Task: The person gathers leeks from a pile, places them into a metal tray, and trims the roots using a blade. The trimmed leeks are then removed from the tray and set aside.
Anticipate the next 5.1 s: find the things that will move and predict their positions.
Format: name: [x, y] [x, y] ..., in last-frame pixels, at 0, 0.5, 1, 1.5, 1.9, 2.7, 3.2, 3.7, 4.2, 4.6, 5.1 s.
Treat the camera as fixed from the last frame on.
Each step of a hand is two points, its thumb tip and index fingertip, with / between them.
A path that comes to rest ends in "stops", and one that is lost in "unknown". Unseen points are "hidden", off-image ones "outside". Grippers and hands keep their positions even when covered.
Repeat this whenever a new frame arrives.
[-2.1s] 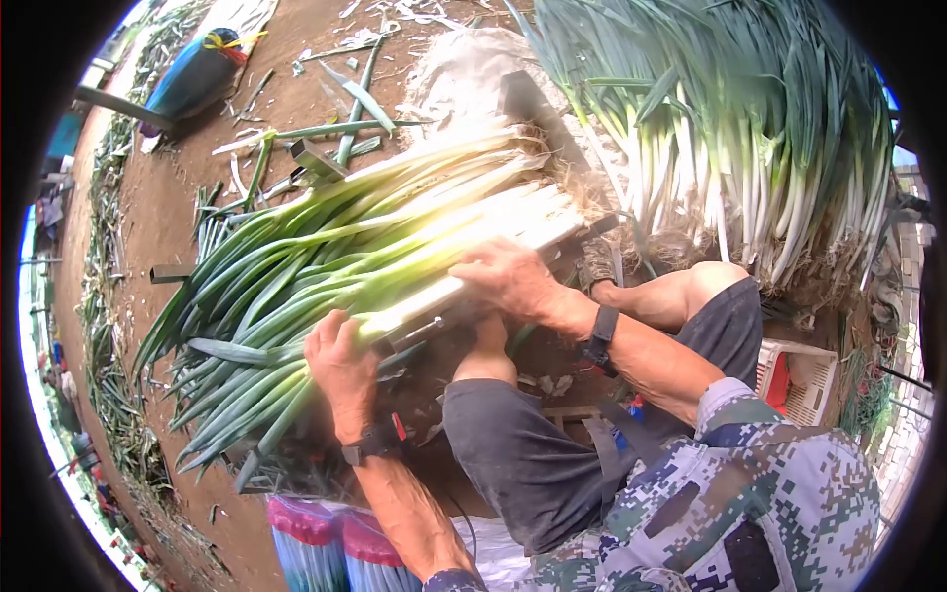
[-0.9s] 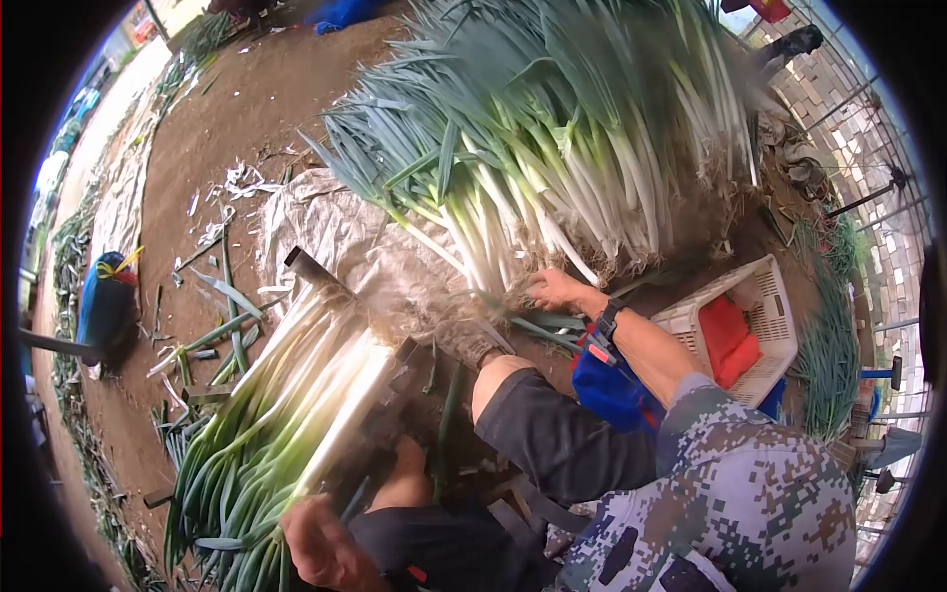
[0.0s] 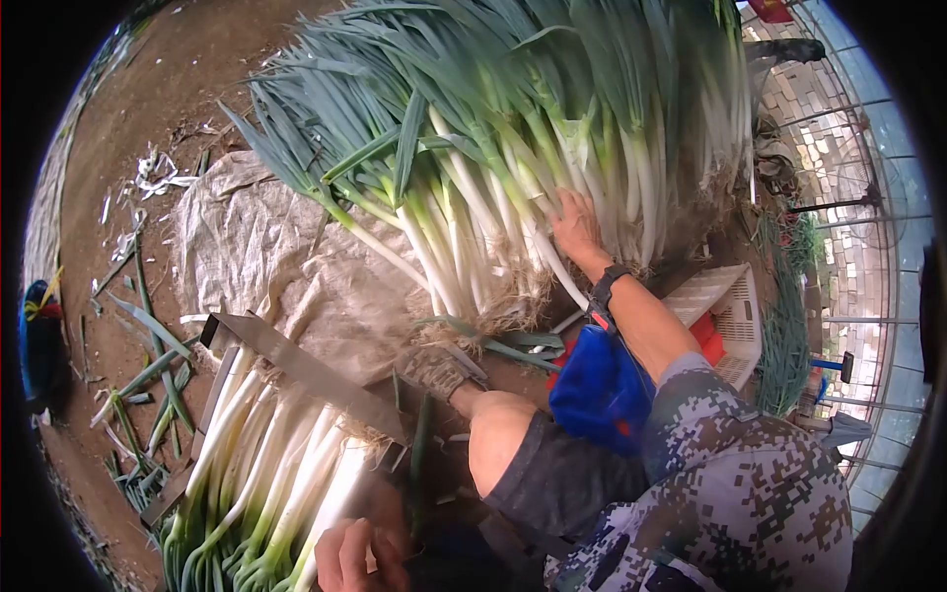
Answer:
small bunch of leeks: [521, 219] [521, 219] [519, 222] [519, 220] [580, 339] [686, 555] [620, 550] [578, 530] [549, 524] [615, 570] [577, 530]
left hand: [372, 525]/[362, 520] [381, 537]/[370, 527] [387, 538]/[375, 531] [392, 545]/[378, 538] [443, 558]/[429, 555] [651, 563]/[661, 562] [604, 563]/[603, 559] [576, 573]/[577, 570] [570, 571]/[567, 567] [571, 569]/[569, 566] [568, 575]/[563, 578]
right hand: [552, 208]/[561, 183] [541, 224]/[555, 205] [518, 252]/[536, 218] [517, 259]/[521, 250] [571, 322]/[547, 328] [609, 462]/[577, 480] [598, 467]/[545, 491] [569, 462]/[539, 460] [560, 364]/[558, 348] [649, 374]/[619, 371] [556, 378]/[551, 391]

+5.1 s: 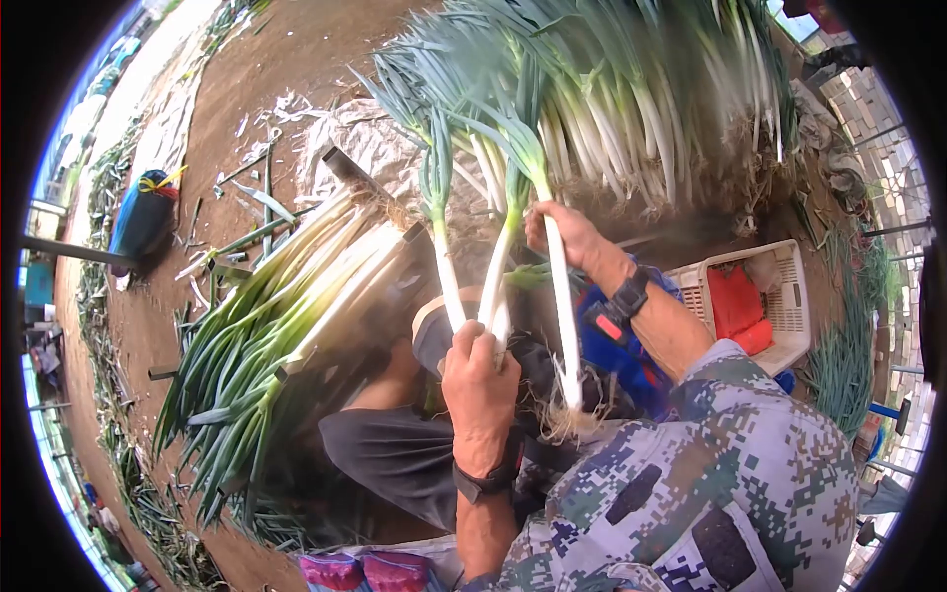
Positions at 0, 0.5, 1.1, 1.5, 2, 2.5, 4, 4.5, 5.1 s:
small bunch of leeks: [500, 249] [494, 272] [517, 295] [505, 270] [284, 214] [286, 301] [310, 298] stops
left hand: [503, 355]/[493, 342] [523, 386]/[519, 379] [583, 422]/[579, 412] [569, 462]/[574, 446] [487, 423]/[460, 397] [264, 422]/[238, 410] [247, 320]/[245, 329] [256, 325]/[249, 323] [249, 340]/[243, 331]
right hand: [536, 203]/[531, 212] [522, 265]/[497, 283] [536, 259]/[492, 289] [518, 254]/[478, 267] [247, 278]/[231, 216] [306, 281]/[290, 260] [331, 288]/[315, 253] [329, 282]/[322, 251] [328, 246]/[338, 240]

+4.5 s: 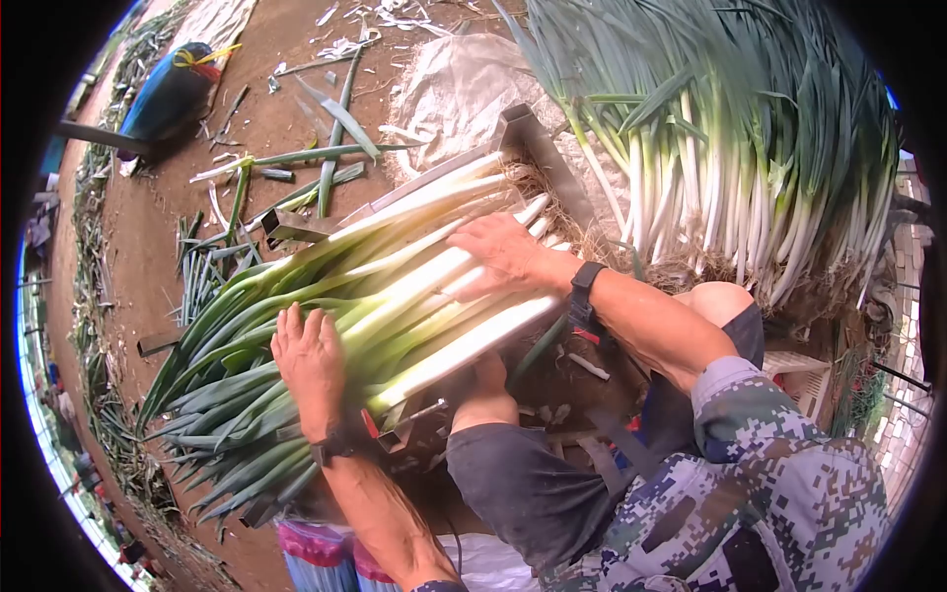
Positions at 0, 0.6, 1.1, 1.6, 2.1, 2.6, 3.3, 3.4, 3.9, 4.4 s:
small bunch of leeks: [644, 170] [644, 170] [644, 170] [644, 170] [651, 181] [654, 179] [705, 267] [710, 288] [750, 405] [750, 458]
left hand: [327, 318]/[312, 308] [315, 342]/[303, 323] [311, 338]/[302, 321] [298, 346]/[293, 330] [300, 347]/[295, 328] [304, 344]/[298, 326] [307, 334]/[295, 319] [274, 350]/[269, 328] [702, 500]/[690, 459] [740, 439]/[755, 420]
right hand: [461, 291]/[453, 238] [471, 239]/[478, 229] [645, 149]/[645, 145] [630, 205]/[669, 197] [635, 206]/[665, 201] [647, 204]/[669, 199] [728, 344]/[714, 328] [744, 370]/[721, 354] [777, 469]/[735, 468] [765, 572]/[739, 540]

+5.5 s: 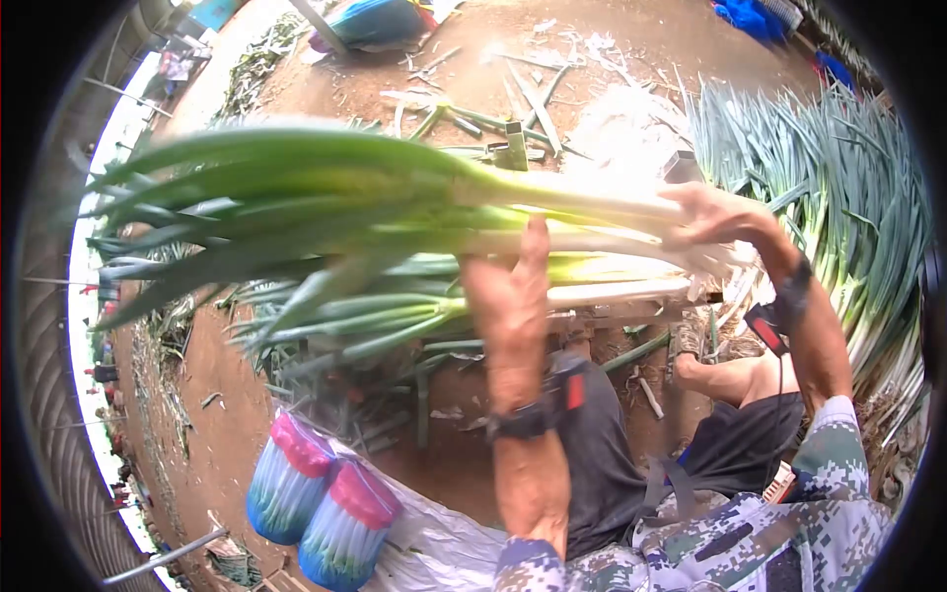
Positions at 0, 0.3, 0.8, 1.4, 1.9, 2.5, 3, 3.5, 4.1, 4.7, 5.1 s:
small bunch of leeks: [496, 207] [514, 209] [514, 188] [515, 194] [544, 205] [540, 205] [535, 200] [526, 201] [527, 204] [543, 235] [546, 262]
left hand: [544, 229]/[495, 216] [477, 257]/[464, 235] [473, 199]/[460, 171] [483, 164]/[466, 152] [478, 170]/[466, 162] [490, 164]/[472, 150] [475, 215]/[474, 186] [487, 177]/[473, 154] [470, 169]/[464, 153] [472, 251]/[481, 222] [488, 313]/[497, 282]
right hand: [670, 240]/[651, 210] [592, 198]/[605, 193] [577, 188]/[578, 164] [587, 171]/[597, 170] [584, 171]/[597, 174] [585, 218]/[585, 199] [599, 201]/[602, 185] [605, 174]/[606, 162] [585, 221]/[588, 208] [608, 265]/[608, 241] [606, 300]/[604, 280]

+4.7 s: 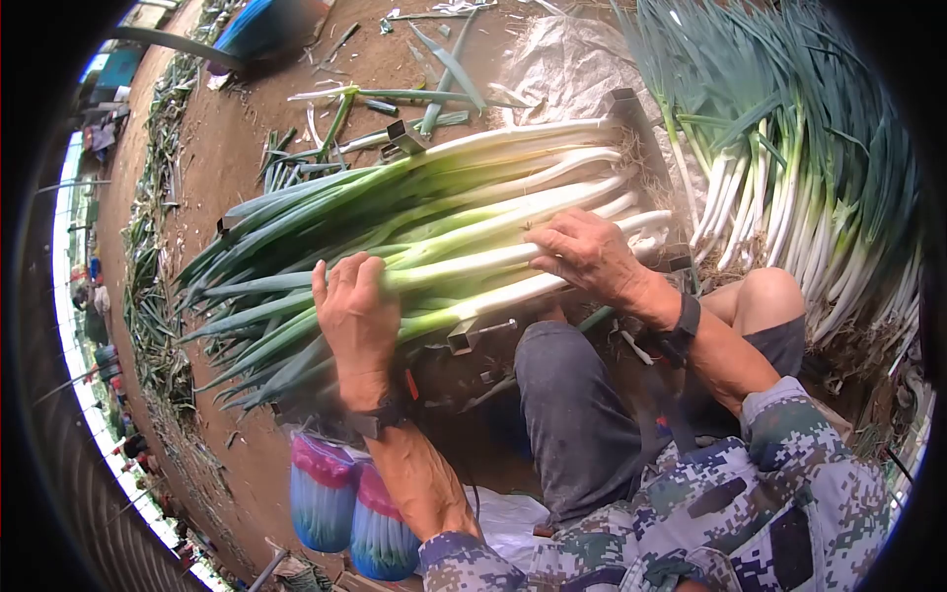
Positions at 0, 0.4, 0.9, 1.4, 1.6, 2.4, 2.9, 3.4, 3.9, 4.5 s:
small bunch of leeks: [459, 244] [476, 262] [468, 251] [484, 224] [458, 223] stops
small bunch of leeks: hidden hidden hidden [725, 181] [725, 181] [725, 181] [731, 181] [743, 220] [799, 282] [883, 351]
left hand: [384, 291]/[380, 262] [427, 336]/[425, 305] [410, 327]/[402, 299] [416, 264]/[411, 240] [397, 255]/[381, 237] [685, 249]/[693, 231] [679, 287]/[685, 275] [683, 309]/[691, 298] [664, 346]/[664, 341] [625, 367]/[617, 345]
right hand: [538, 266]/[533, 239] [549, 295]/[542, 275] [540, 243]/[536, 216] [546, 221]/[540, 202] [717, 144]/[713, 132] [706, 199]/[740, 187] [725, 214]/[754, 202] [750, 303]/[753, 278] [804, 402]/[795, 376] outside/[822, 488]

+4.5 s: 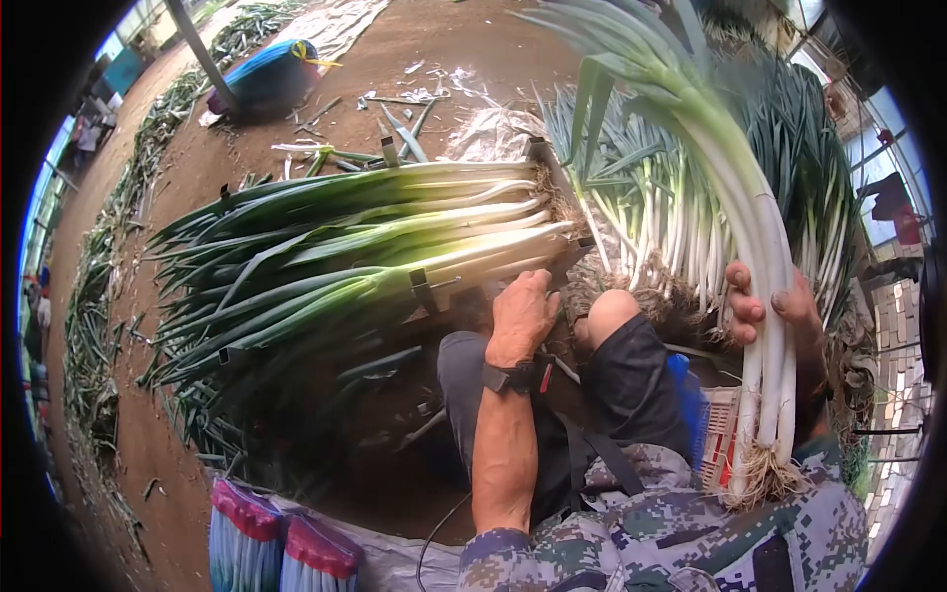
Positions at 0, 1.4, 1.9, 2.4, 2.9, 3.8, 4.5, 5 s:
small bunch of leeks: [735, 178] [393, 226] [408, 217] [419, 220] [415, 214] [413, 224] stops
small bunch of leeks: hidden hidden hidden [622, 214] [622, 214] [622, 214] [603, 218] [596, 183]
left hand: [557, 296]/[547, 281] [381, 240]/[380, 214] [375, 236]/[378, 213] [383, 227]/[383, 212] [375, 230]/[371, 212] [395, 207]/[388, 195] [385, 213]/[374, 203] [368, 228]/[360, 217]
right hand: [780, 292]/[738, 236] [440, 182]/[443, 182] [448, 207]/[447, 190] [474, 199]/[487, 194] [492, 192]/[494, 186] [617, 242]/[634, 227] [595, 243]/[616, 236] [604, 214]/[598, 221]

